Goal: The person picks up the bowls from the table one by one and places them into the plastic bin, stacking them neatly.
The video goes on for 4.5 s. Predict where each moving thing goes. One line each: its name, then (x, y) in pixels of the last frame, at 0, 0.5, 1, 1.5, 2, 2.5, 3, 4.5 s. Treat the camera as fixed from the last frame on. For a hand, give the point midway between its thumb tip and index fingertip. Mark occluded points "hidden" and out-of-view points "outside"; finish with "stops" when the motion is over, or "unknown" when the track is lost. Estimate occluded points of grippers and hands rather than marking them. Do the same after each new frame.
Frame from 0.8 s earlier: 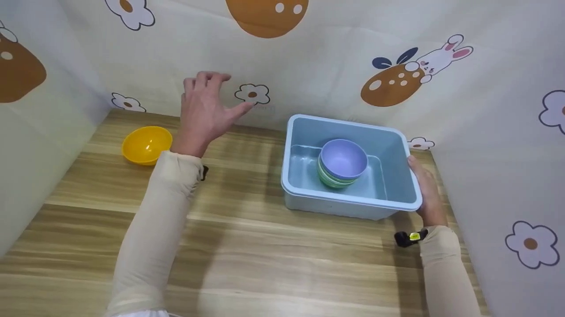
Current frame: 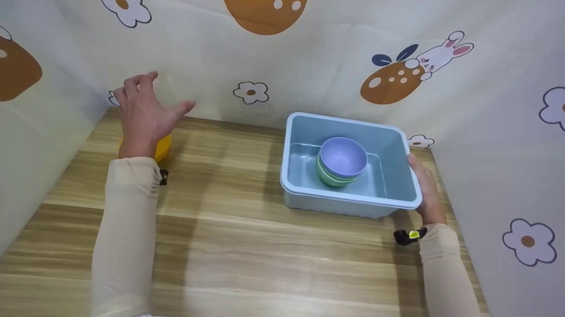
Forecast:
yellow plastic bowl: (147, 144) (147, 144) (147, 144) (147, 144) (147, 144) (148, 142) (149, 142) (237, 113)
left hand: (171, 88) (159, 101) (157, 115) (157, 125) (154, 132) (155, 137) (156, 138) (247, 116)

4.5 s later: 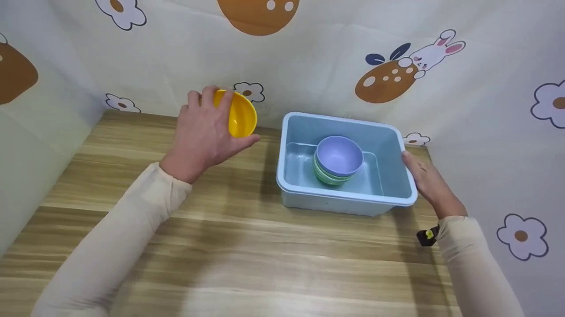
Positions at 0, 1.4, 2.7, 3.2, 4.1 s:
yellow plastic bowl: (232, 114) (322, 112) (356, 117) (356, 132) (346, 151)
left hand: (242, 117) (332, 118) (364, 121) (363, 137) (354, 160)

